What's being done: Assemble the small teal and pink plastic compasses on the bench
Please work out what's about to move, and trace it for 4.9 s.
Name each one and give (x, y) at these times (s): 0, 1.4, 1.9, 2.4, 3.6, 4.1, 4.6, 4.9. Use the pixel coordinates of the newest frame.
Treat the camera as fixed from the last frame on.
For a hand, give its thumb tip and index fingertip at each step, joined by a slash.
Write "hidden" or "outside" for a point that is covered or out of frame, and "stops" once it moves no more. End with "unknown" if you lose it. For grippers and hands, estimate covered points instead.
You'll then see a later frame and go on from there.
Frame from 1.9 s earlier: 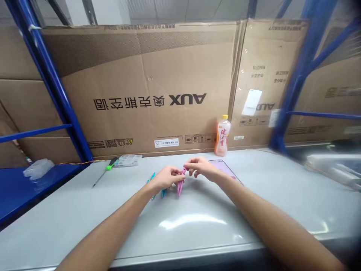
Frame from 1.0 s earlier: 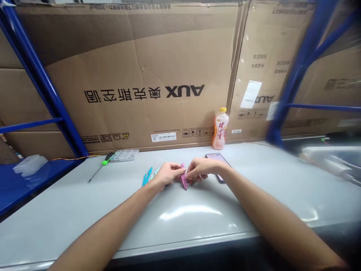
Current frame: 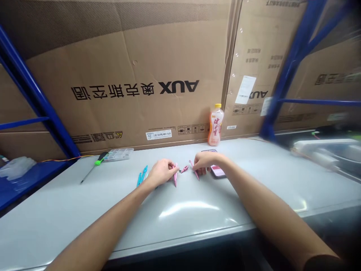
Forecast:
pink plastic compass: (177, 176) (199, 177) stops
teal plastic compass: hidden (157, 177) (164, 165) (164, 162) (169, 162) (167, 165) (169, 167) (174, 167)
left hand: (179, 168)/(176, 173) (159, 175)/(153, 180) (167, 173)/(168, 174) (170, 174)/(165, 182) (177, 173)/(175, 180) (173, 171)/(171, 179) (174, 170)/(173, 172) (181, 170)/(178, 176)
right hand: (196, 173)/(201, 174) (182, 164)/(181, 167) (176, 169)/(176, 173) unknown

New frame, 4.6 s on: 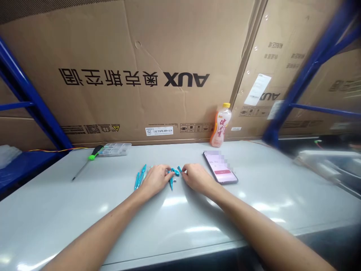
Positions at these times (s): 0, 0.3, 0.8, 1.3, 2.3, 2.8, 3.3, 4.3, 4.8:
teal plastic compass: (174, 177) (180, 178) (188, 178) (185, 183) stops
mint green plastic compass: (147, 173) (147, 173) (147, 173) (155, 185) (153, 187) (164, 184) (167, 186) (173, 178) (176, 179)
left hand: (175, 172)/(173, 173) (182, 173)/(178, 178) (155, 167)/(152, 169) (159, 182)/(155, 183) (163, 183)/(158, 186) (169, 178)/(165, 180) (171, 181)/(166, 186) (174, 174)/(173, 177) (144, 170)/(138, 168)
right hand: (184, 172)/(184, 175) (187, 174)/(189, 179) (189, 167)/(188, 169) (179, 171)/(173, 169) (179, 168)/(178, 171) (171, 172)/(174, 178) (169, 186)/(174, 192) (180, 173)/(183, 176) (172, 173)/(170, 171)

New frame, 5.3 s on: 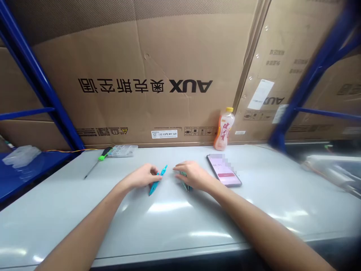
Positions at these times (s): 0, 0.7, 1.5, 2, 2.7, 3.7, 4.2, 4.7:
teal plastic compass: (158, 181) (150, 191) (164, 189) (164, 184) (168, 182) (162, 181) (162, 171) (166, 176)
left hand: (164, 178)/(158, 181) (160, 187)/(156, 188) (170, 183)/(164, 188) (167, 178)/(161, 182) (163, 170)/(161, 172) (165, 181)/(162, 176) (162, 171)/(163, 166) (173, 168)/(175, 168)
right hand: (175, 174)/(171, 168) (176, 170)/(174, 172) (167, 189)/(171, 198) (176, 182)/(180, 190) (181, 170)/(184, 174) (172, 177)/(171, 180) (173, 167)/(168, 168) (173, 165)/(172, 166)

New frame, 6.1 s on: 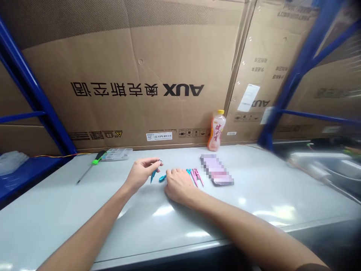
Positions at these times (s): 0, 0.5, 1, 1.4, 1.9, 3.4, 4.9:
teal plastic compass: (155, 173) (154, 173) (157, 174) (161, 173) (162, 174) (164, 173) (155, 166)
left hand: (162, 161)/(162, 162) (162, 162)/(162, 163) (164, 164)/(165, 166) (165, 166)/(167, 168) (167, 167)/(168, 169) (167, 165)/(168, 167) (160, 160)/(158, 159)
right hand: (171, 183)/(169, 180) (174, 182)/(170, 181) (174, 171)/(171, 173) (169, 169)/(168, 174) (169, 170)/(168, 174) (167, 169)/(169, 175) unknown

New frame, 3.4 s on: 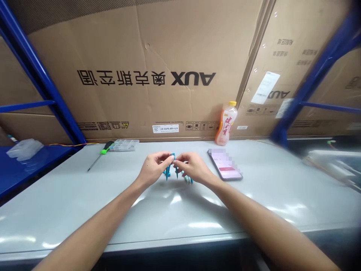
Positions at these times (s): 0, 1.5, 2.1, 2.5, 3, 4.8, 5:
teal plastic compass: (170, 166) (162, 158) (171, 163) (171, 172) (170, 177) (153, 170) (150, 170)
left hand: (174, 158)/(175, 160) (167, 152)/(165, 151) (174, 159)/(175, 158) (177, 167)/(178, 159) (176, 176)/(181, 172) (157, 168)/(152, 171) (156, 166)/(150, 167)

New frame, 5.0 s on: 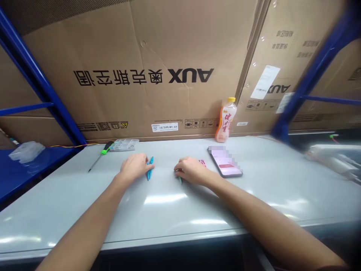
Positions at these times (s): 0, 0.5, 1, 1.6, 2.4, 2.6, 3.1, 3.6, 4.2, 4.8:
mint green plastic compass: hidden (173, 174) (171, 170) (169, 168) (172, 169) (171, 170) (170, 169) (167, 167) stops
left hand: (156, 165)/(150, 165) (179, 171)/(176, 170) (173, 171)/(172, 169) (176, 164)/(176, 161) (177, 160)/(180, 157) (176, 159)/(179, 159) (175, 157)/(175, 157) stops

